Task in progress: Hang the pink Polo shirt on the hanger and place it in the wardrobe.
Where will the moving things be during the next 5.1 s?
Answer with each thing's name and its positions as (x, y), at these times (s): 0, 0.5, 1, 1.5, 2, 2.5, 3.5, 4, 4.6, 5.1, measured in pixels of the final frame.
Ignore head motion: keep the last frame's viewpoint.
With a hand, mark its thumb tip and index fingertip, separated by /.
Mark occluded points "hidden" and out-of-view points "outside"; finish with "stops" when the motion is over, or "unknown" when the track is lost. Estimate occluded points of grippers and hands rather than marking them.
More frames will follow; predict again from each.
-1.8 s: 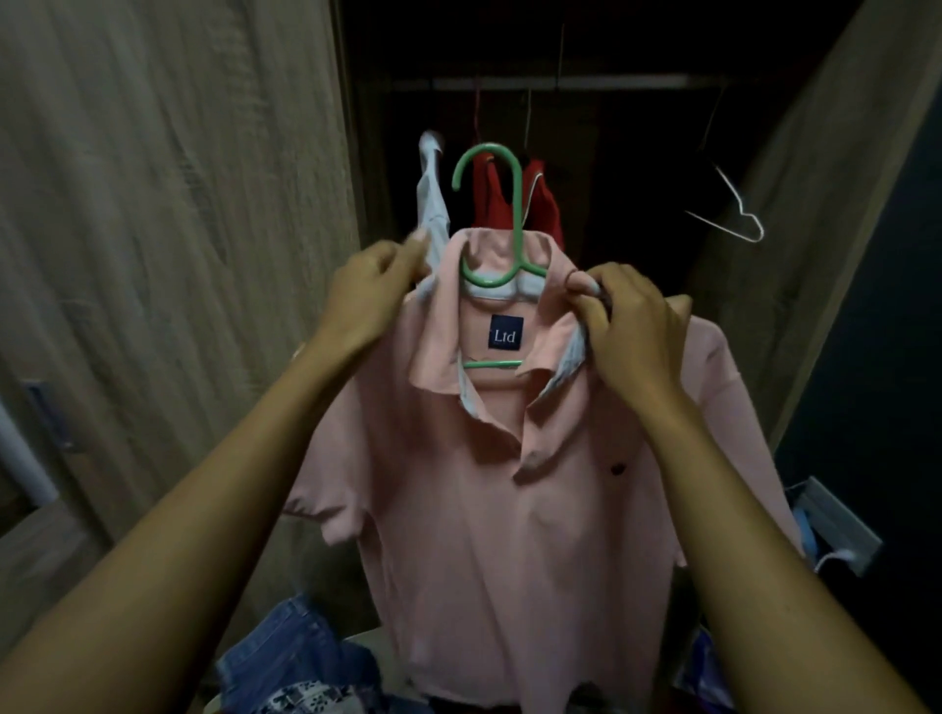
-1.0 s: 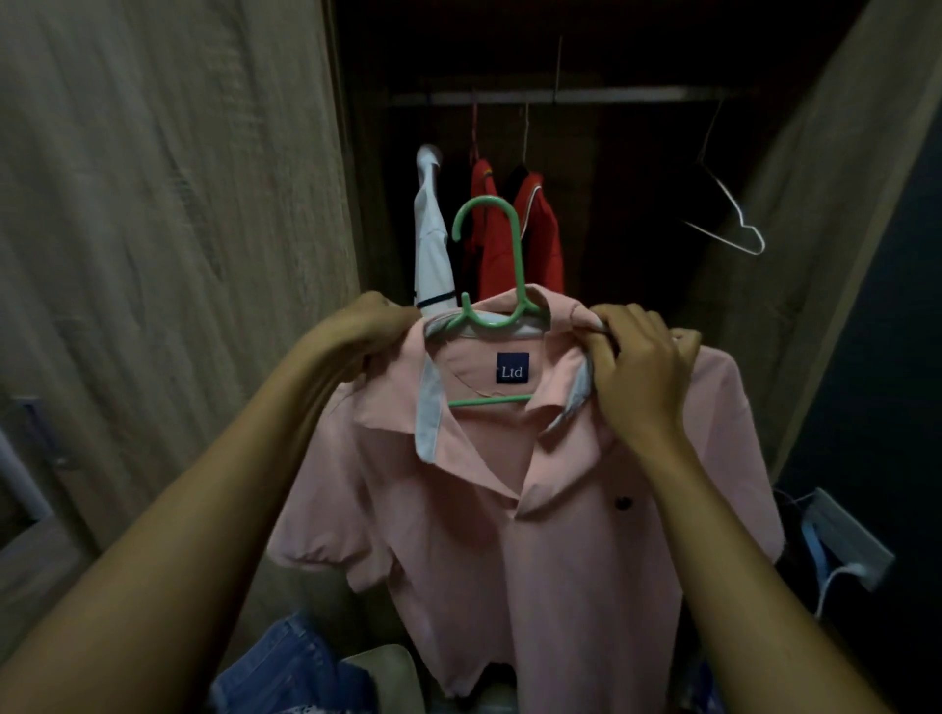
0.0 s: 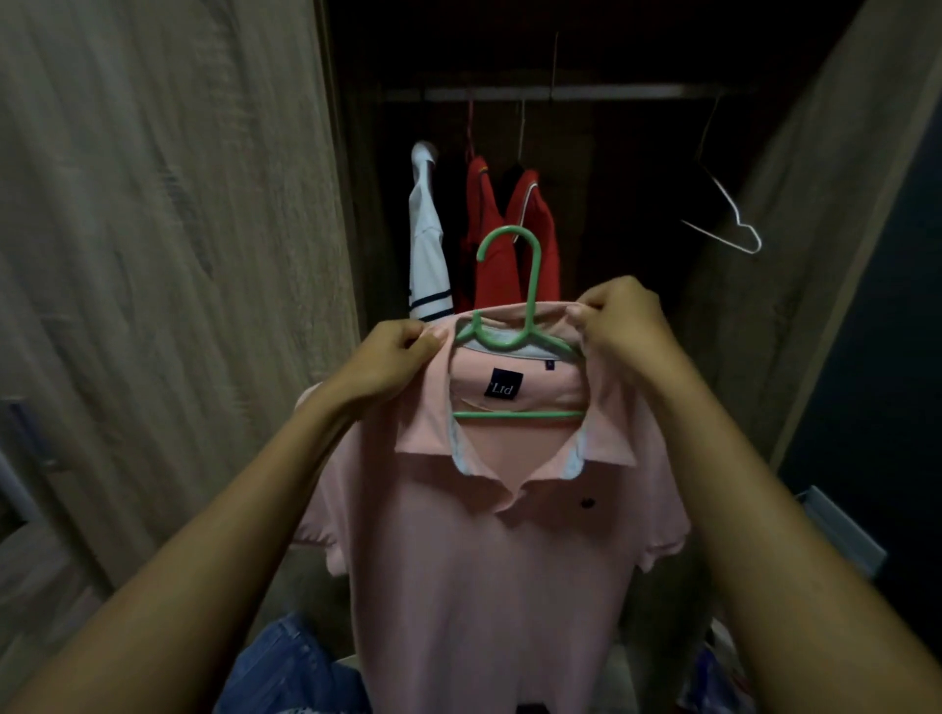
pink polo shirt: (493, 530) (515, 544) (533, 562) (527, 555) (530, 556) (538, 547) (602, 499) (564, 487) (520, 492) (569, 502)
green plastic hanger: (527, 331) (531, 339) (542, 339) (558, 333) (568, 335) (557, 323) (617, 282) (579, 297) (561, 297) (609, 292)
left hand: (448, 328)/(436, 361) (440, 334)/(447, 353) (438, 327)/(441, 339) (474, 326)/(472, 344) (469, 334)/(472, 341) (466, 335)/(474, 337) (584, 264)/(549, 295) unknown
right hand: (570, 309)/(566, 321) (575, 331)/(569, 331) (596, 315)/(619, 318) (642, 332)/(649, 320) (669, 336)/(692, 334) (652, 361)/(637, 358) (728, 321)/(720, 326) (678, 330)/(671, 335) (655, 328)/(647, 332) (707, 334)/(700, 343)

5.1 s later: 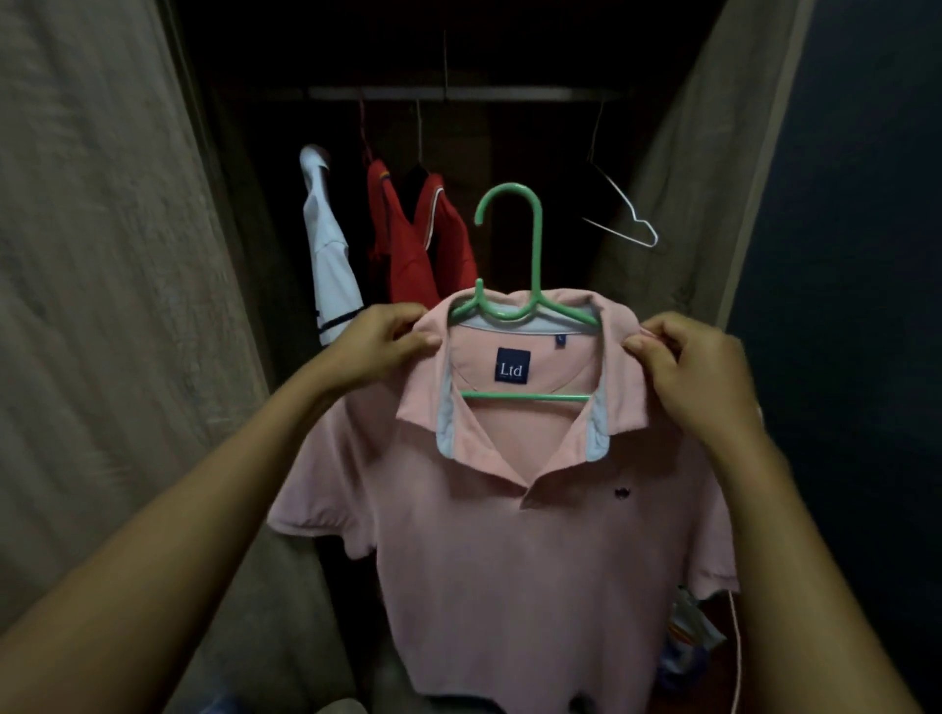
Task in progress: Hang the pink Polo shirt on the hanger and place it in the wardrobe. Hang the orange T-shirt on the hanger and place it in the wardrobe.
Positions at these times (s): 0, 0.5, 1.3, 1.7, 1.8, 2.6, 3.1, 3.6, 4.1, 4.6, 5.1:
pink polo shirt: (523, 523) (615, 567) (647, 484) (647, 496) (644, 479) (546, 329) (519, 315) (528, 330) (497, 289) stops
green plastic hanger: (534, 299) (619, 324) (639, 280) (652, 305) (643, 282) (523, 105) (490, 111) (483, 120) hidden hidden hidden
left hand: (439, 340)/(427, 348) (532, 332)/(526, 340) (455, 290)/(461, 266) (453, 281)/(451, 258) (445, 272)/(440, 246) (280, 192)/(195, 130) (289, 191)/(200, 130) (286, 198)/(201, 133) (196, 330)/(190, 303) outside outside
right hand: (633, 333)/(627, 342) (734, 426)/(733, 437) (707, 324)/(703, 328) (703, 348)/(700, 353) (694, 338)/(692, 339) (574, 150)/(570, 153) (522, 157)/(515, 154) (505, 185)/(509, 176) (409, 296)/(407, 280) outside/(8, 710) outside

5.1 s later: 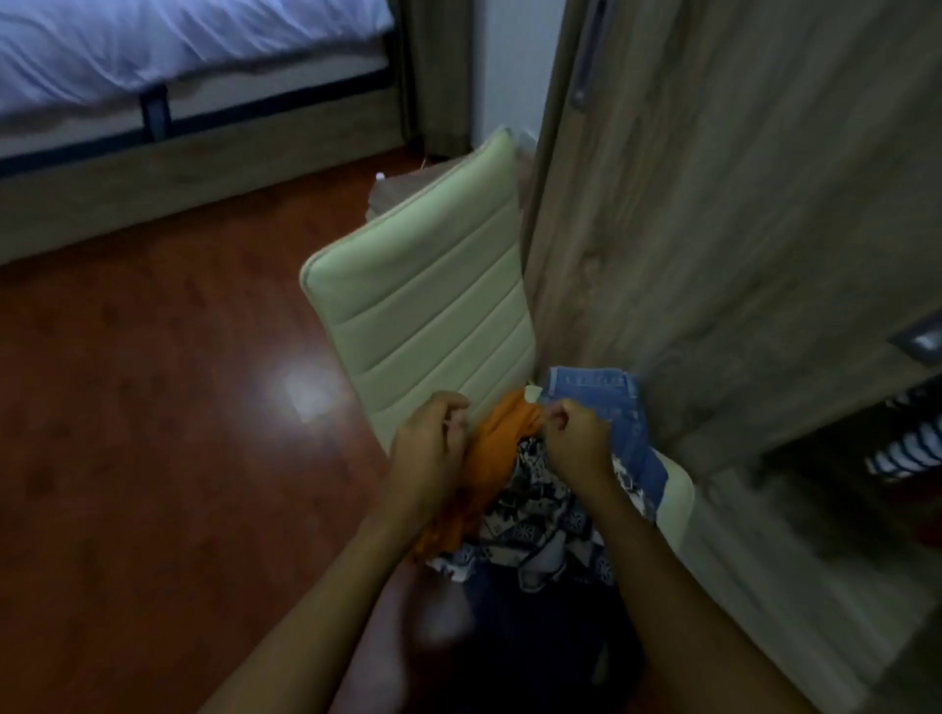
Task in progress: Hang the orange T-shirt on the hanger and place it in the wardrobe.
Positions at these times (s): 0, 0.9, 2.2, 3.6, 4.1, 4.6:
orange T-shirt: (486, 464) (519, 446) hidden hidden hidden hidden
left hand: (464, 415)/(470, 412) (510, 416)/(506, 426) outside/(925, 285) outside unknown
right hand: (556, 414)/(545, 435) (568, 398)/(555, 406) unknown

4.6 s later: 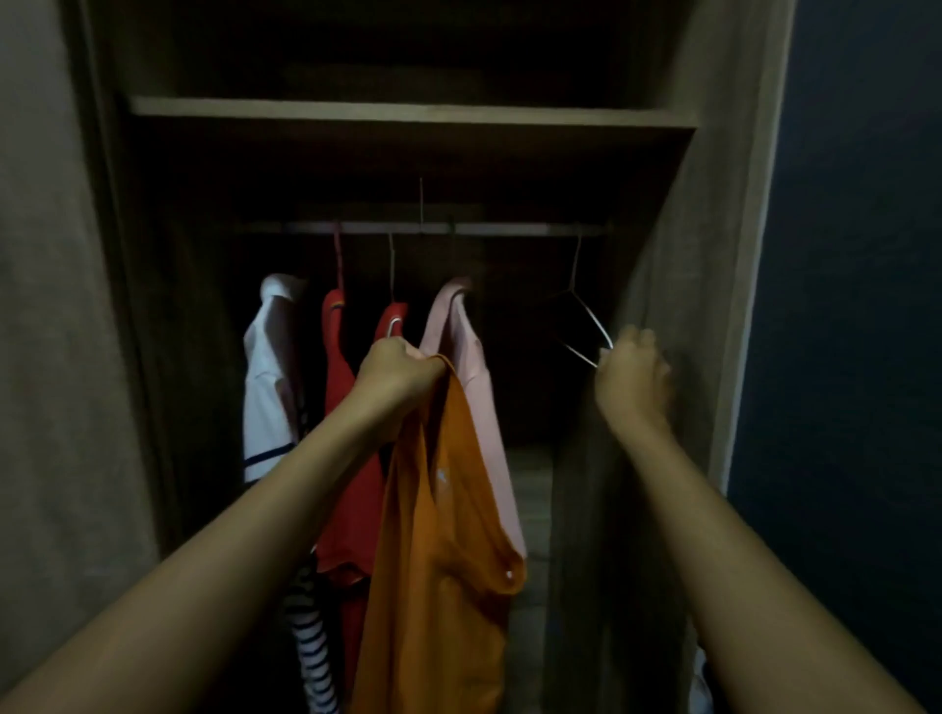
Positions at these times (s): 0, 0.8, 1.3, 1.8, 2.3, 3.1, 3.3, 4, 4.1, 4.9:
orange T-shirt: (439, 552) (472, 531) (389, 628) outside outside outside outside outside outside outside
white wire hanger: (587, 319) (599, 284) (547, 379) (395, 538) outside (119, 642) (113, 617) (64, 572) (55, 553) outside
left hand: (435, 360)/(430, 367) (451, 361)/(447, 359) (368, 415)/(365, 419) (136, 525)/(128, 533) outside outside outside outside outside outside
right hand: (618, 351)/(624, 340) (637, 334)/(635, 348) (554, 598)/(532, 569) outside outside outside outside outside/(382, 581) outside/(358, 637) (206, 695)/outside

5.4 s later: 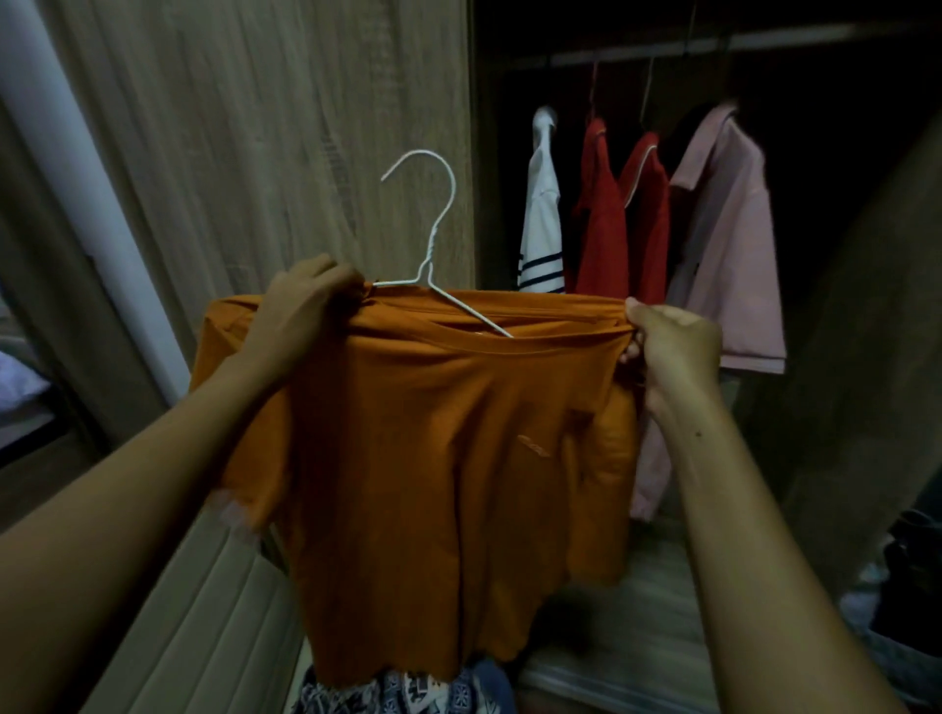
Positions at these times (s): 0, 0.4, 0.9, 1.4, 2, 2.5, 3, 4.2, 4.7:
orange T-shirt: (434, 471) (477, 490) (509, 459) (591, 466) (932, 630) (908, 457) (832, 339) (774, 348) (712, 496)
white wire hanger: (428, 286) (456, 261) (481, 226) (623, 214) outside outside (901, 66) (830, 98) (803, 124)
left hand: (353, 299)/(360, 288) (375, 269)/(382, 268) (372, 240)/(374, 254) (494, 252)/(494, 269) (748, 276)/(746, 281) (744, 186)/(750, 170) (771, 149)/(780, 107) (750, 163)/(754, 143) (607, 271)/(616, 277)
right hand: (625, 299)/(623, 319) (602, 253)/(591, 262) (647, 268)/(640, 272) (832, 285)/(813, 284) outside outside outside (871, 152)/(872, 149) (720, 283)/(711, 277)

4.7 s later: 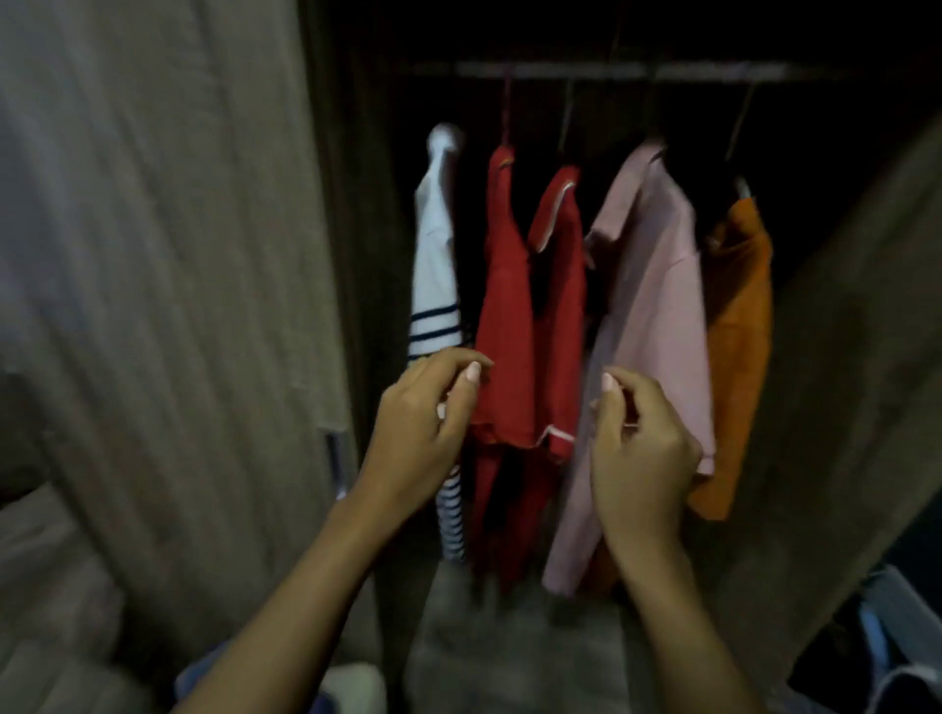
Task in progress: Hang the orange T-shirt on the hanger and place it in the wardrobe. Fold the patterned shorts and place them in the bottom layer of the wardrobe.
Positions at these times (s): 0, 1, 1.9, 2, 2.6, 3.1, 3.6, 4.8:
left hand: (471, 364)/(489, 366) outside outside outside outside (251, 597)/(224, 600) (322, 494)/(318, 478) (401, 501)/(420, 522)
right hand: (617, 384)/(609, 372) outside outside outside outside (198, 712)/(273, 588) (381, 566)/(410, 501) (430, 505)/(430, 511)

